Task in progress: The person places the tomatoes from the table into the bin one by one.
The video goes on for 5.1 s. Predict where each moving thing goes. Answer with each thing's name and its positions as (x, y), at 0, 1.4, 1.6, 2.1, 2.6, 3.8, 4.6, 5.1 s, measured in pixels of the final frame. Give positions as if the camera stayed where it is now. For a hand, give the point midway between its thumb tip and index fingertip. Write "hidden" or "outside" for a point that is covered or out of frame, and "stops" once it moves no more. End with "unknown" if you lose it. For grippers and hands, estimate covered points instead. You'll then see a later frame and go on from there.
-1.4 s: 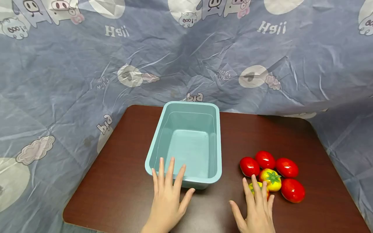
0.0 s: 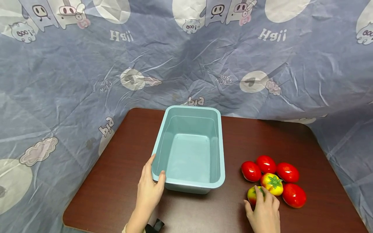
light blue plastic bin: (190, 149) (195, 155) stops
red and yellow tomato: (256, 195) (245, 187) (245, 171) (232, 144) (208, 157) (180, 183) stops
left hand: (162, 164) (168, 170) stops
right hand: (255, 194) (246, 185) (249, 169) (238, 142) (211, 159) (254, 148) (255, 169) (250, 170)

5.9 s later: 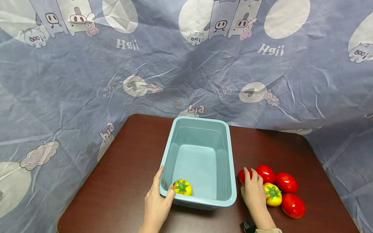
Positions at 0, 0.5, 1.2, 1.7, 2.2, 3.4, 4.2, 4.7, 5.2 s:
red and yellow tomato: (247, 177) (247, 165) (236, 154) (214, 164) (211, 171) (209, 190) stops
red and yellow tomato: (272, 195) (272, 195) (272, 195) (272, 195) (272, 195) (272, 195) (269, 191) (268, 191) (262, 190)
right hand: (248, 178) (251, 164) (243, 153) (219, 164) (214, 173) (235, 164) (269, 188) (270, 191) (265, 189)

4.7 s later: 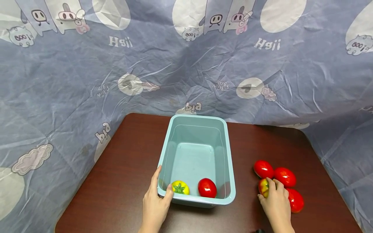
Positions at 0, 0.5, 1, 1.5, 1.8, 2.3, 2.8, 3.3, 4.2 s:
red and yellow tomato: (266, 188) (261, 187) (257, 176) (252, 165) (247, 161) (229, 162) (211, 171) (202, 158) (202, 158)
right hand: (269, 188) (264, 186) (262, 174) (257, 161) (252, 157) (232, 160) (217, 168) (218, 170) (270, 172)

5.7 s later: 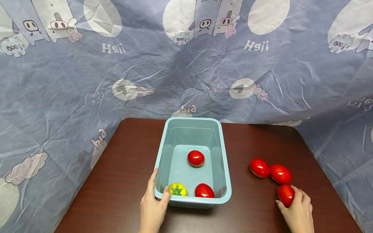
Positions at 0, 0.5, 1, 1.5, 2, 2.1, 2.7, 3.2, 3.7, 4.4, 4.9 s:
red and yellow tomato: (287, 195) (286, 193) (275, 180) (255, 162) (233, 152) (231, 152) (210, 159) (206, 163) (207, 168) (201, 171) (201, 171)
right hand: (291, 195) (292, 192) (281, 178) (261, 160) (240, 152) (237, 151) (214, 160) (209, 166) (210, 170) (216, 163) (238, 156)

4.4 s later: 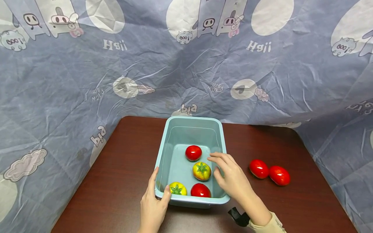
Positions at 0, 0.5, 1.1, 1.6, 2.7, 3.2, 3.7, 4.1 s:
right hand: (217, 163) (240, 156) (257, 162) (260, 165) (261, 168) stops

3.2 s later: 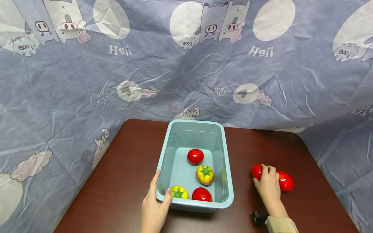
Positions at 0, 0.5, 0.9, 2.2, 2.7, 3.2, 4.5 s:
red and yellow tomato: (259, 173) (258, 173) (258, 174) (249, 160) (239, 150) (223, 146) (206, 163)
right hand: (264, 173) (262, 174) (262, 174) (258, 159) (249, 148) (230, 145) (233, 153)

